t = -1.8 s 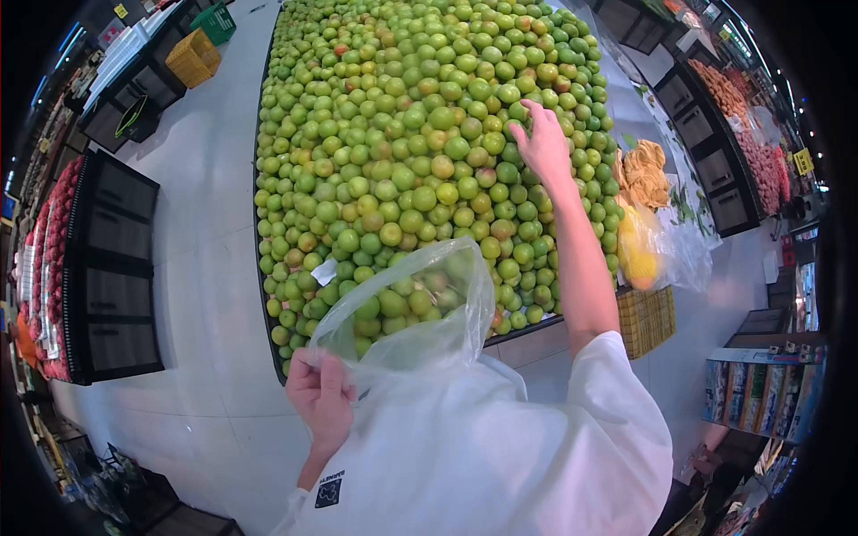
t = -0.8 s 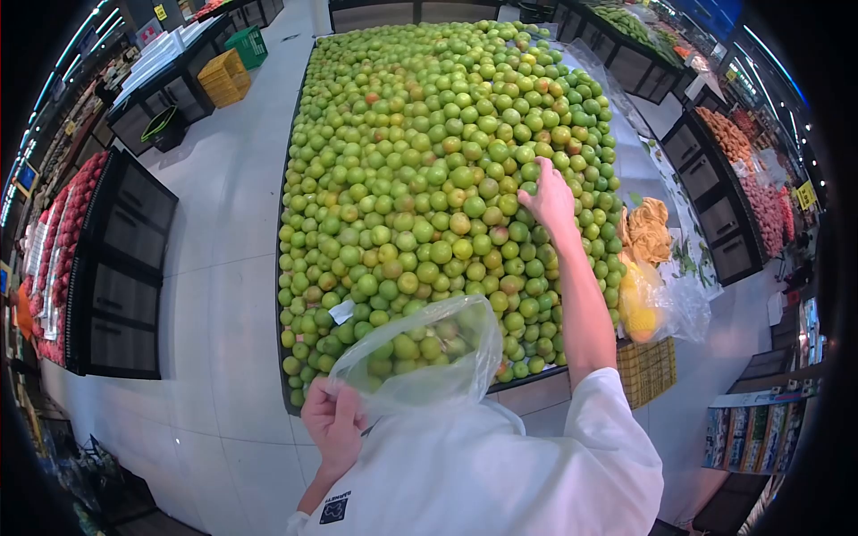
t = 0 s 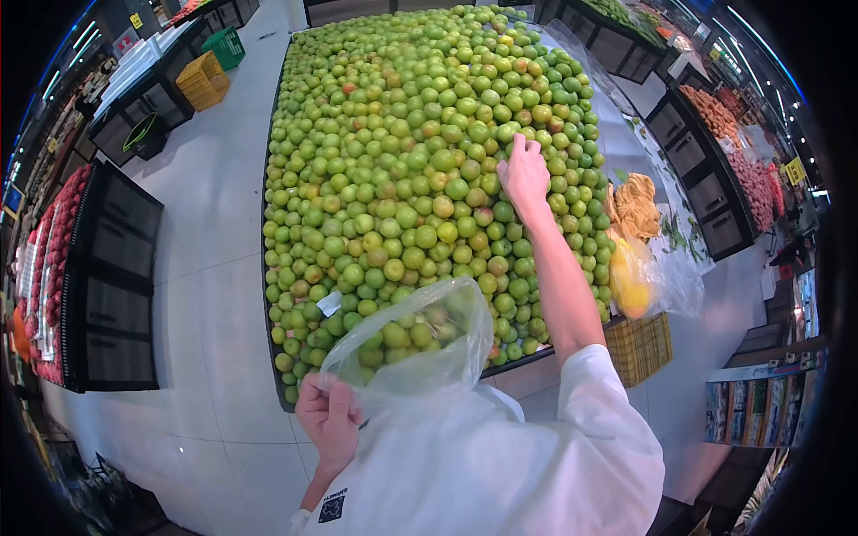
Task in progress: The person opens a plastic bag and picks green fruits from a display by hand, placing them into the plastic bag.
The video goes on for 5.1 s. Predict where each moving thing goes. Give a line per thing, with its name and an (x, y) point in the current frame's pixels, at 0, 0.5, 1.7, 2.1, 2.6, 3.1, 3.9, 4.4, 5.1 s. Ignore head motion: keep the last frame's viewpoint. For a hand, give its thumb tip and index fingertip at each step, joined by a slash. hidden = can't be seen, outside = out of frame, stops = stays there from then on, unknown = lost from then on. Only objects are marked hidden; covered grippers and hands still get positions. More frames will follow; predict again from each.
green plum: (511, 150) (536, 159) (545, 191) hidden hidden hidden hidden hidden hidden
green plum: hidden hidden hidden hidden hidden (527, 189) (530, 216) (532, 242) hidden
green plum: hidden hidden hidden hidden hidden hidden (531, 162) (525, 213) hidden
right hand: (507, 162)/(519, 140) (537, 149)/(547, 144) (556, 187)/(540, 174) (391, 373)/(374, 351) (481, 270)/(478, 262) (524, 202)/(533, 183) (534, 167)/(534, 154) (550, 208)/(523, 192) (388, 369)/(374, 353)

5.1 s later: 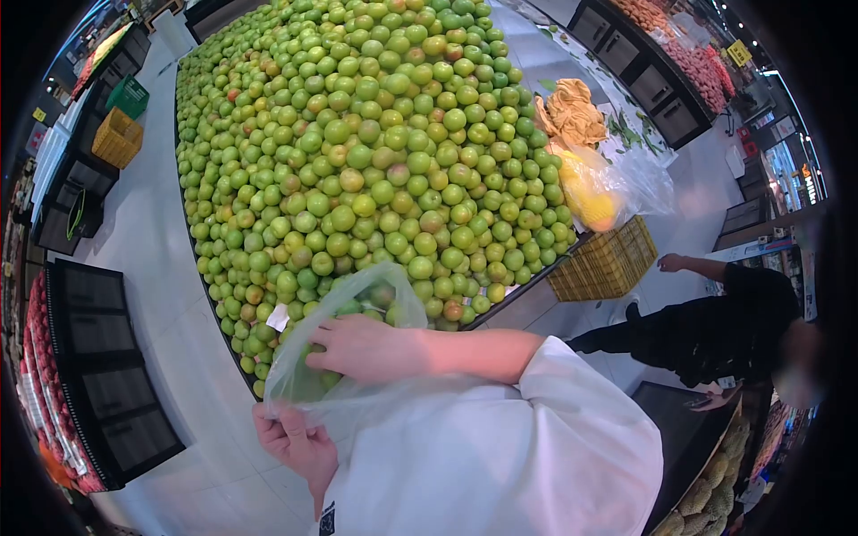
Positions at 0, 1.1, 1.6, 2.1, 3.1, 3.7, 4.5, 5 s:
clear plastic bag: (349, 335) (356, 342) (355, 343) (354, 342) (350, 350) (351, 351) (333, 356) (349, 347)
green plum: hidden (468, 89) (466, 123) (462, 174) hidden hidden hidden hidden
green plum: hidden hidden (440, 69) (452, 144) hidden hidden hidden hidden
green plum: hidden hidden hidden hidden hidden (391, 88) (326, 355) hidden
right hand: (343, 373)/(324, 361) (459, 95)/(472, 77) (439, 80)/(436, 58) (470, 130)/(439, 128) (415, 99)/(409, 86) (403, 93)/(384, 78) (345, 370)/(324, 356) (395, 217)/(386, 204)

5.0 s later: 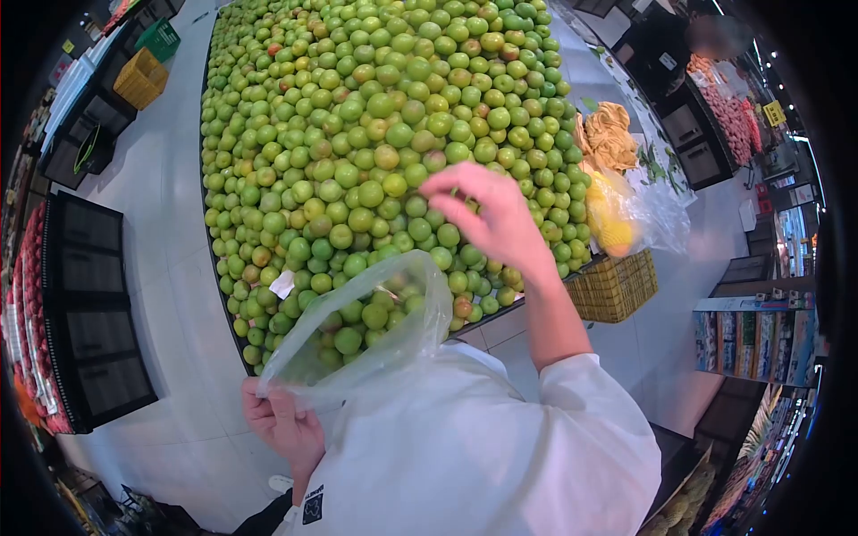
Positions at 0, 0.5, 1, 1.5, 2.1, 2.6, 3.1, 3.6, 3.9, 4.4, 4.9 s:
clear plastic bag: (365, 328) (366, 330) (368, 329) (363, 325) (360, 339) (369, 334) (364, 336) (354, 344) (351, 340) (343, 339) (349, 343)
green plum: hidden (437, 125) (493, 124) (361, 345) hidden hidden hidden hidden hidden hidden hidden
reddish green plum: hidden hidden hidden hidden hidden hidden hidden (424, 83) (433, 165) hidden hidden
right hand: (439, 203)/(432, 189) (456, 140)/(434, 115) (516, 121)/(479, 120) (368, 366)/(353, 329) (422, 292)/(414, 282) (415, 88)/(424, 57) (410, 94)/(423, 79) (428, 74)/(426, 71) (459, 147)/(414, 156) (339, 368)/(317, 350) (376, 108)/(380, 88)

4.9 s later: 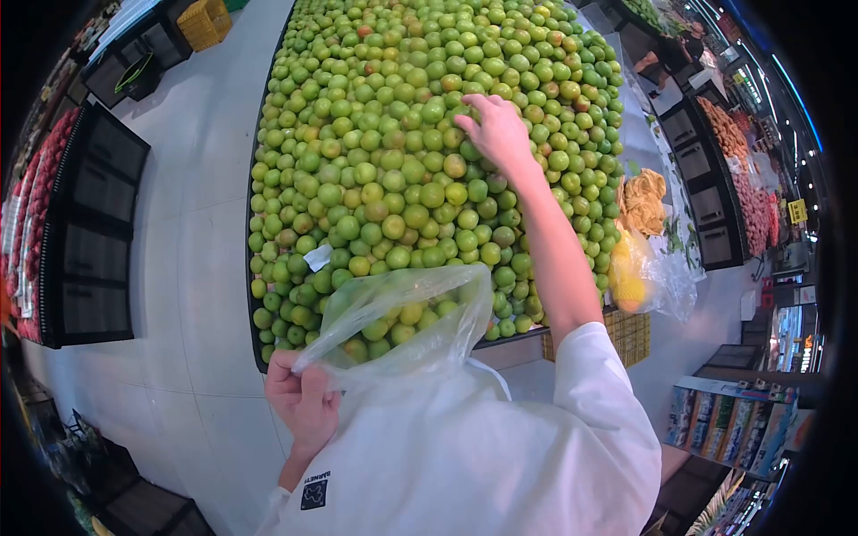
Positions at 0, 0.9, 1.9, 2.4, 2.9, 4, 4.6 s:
clear plastic bag: (402, 326) (409, 323) (398, 318) (410, 324) (417, 320) (409, 306) (403, 324)
left hand: (312, 367)/(306, 371) (316, 368)/(310, 367) (310, 362)/(306, 368) (311, 361)/(309, 368) (318, 366)/(313, 373) (322, 359)/(316, 367) (305, 341)/(308, 346)
right hand: (463, 119)/(471, 102) (472, 162)/(474, 137) (387, 314)/(363, 291) (479, 255)/(476, 247) (490, 169)/(498, 149) (402, 352)/(374, 325) (469, 340)/(471, 321)

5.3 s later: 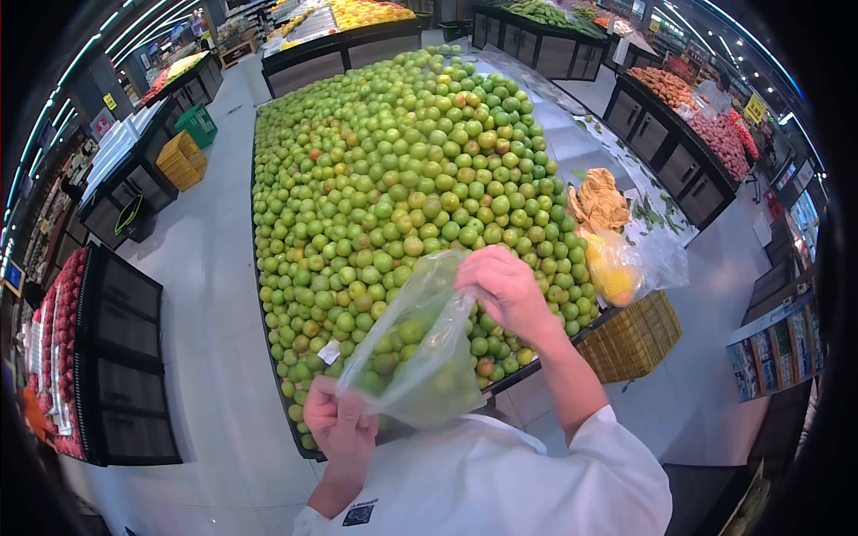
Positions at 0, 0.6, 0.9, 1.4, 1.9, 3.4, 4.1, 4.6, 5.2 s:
clear plastic bag: (418, 344) (457, 351) (450, 356) (438, 357) (415, 354) (427, 346) (405, 355) (416, 374) (418, 361)
green plum: hidden hidden hidden hidden hidden (498, 205) (426, 359) hidden hidden
left hand: (348, 391)/(346, 398) (398, 383)/(401, 391) (390, 380)/(391, 389) (405, 391)/(402, 401) (390, 413)/(386, 416) (377, 425)/(387, 436) (391, 413)/(397, 424) (364, 419)/(375, 424) (370, 420)/(380, 429)
right hand: (473, 289)/(467, 283) (500, 338)/(485, 334) (491, 352)/(485, 350) (461, 373)/(458, 363) (438, 346)/(411, 300) (505, 210)/(500, 197) (439, 367)/(414, 351) (433, 356)/(421, 339) (511, 208)/(515, 189)

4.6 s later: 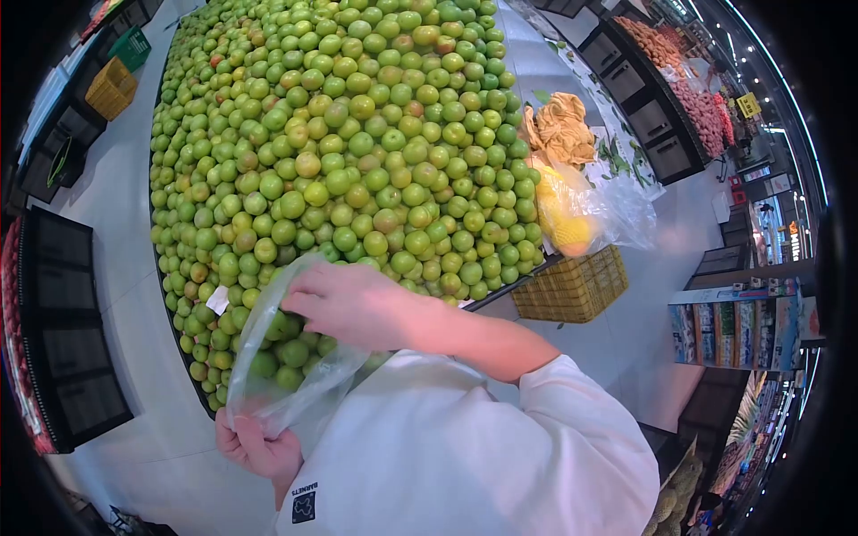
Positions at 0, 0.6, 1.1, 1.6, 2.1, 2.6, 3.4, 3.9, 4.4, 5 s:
clear plastic bag: (292, 351) (293, 336) (286, 334) (260, 333) (279, 343) (275, 338) (299, 324) (296, 326) (299, 325) (262, 330)
green plum: hidden (453, 111) (460, 97) (276, 350) hidden hidden hidden hidden hidden hidden
green plum: hidden hidden hidden hidden hidden hidden hidden hidden (433, 119) (274, 382)
left hand: (232, 419)/(247, 420) (239, 419)/(254, 427) (245, 419)/(261, 431) (248, 417)/(263, 423) (239, 420)/(250, 411) (245, 420)/(256, 407) (250, 419)/(262, 420) (249, 419)/(265, 424) (250, 417)/(267, 429) (255, 421)/(267, 422)
right hand: (316, 325)/(296, 304) (446, 120)/(454, 97) (465, 88)/(459, 85) (303, 371)/(286, 362) (318, 342)/(289, 317) (309, 358)/(301, 286) (461, 138)/(453, 119) (452, 134)/(448, 109) (435, 130)/(429, 104) (302, 384)/(277, 366)

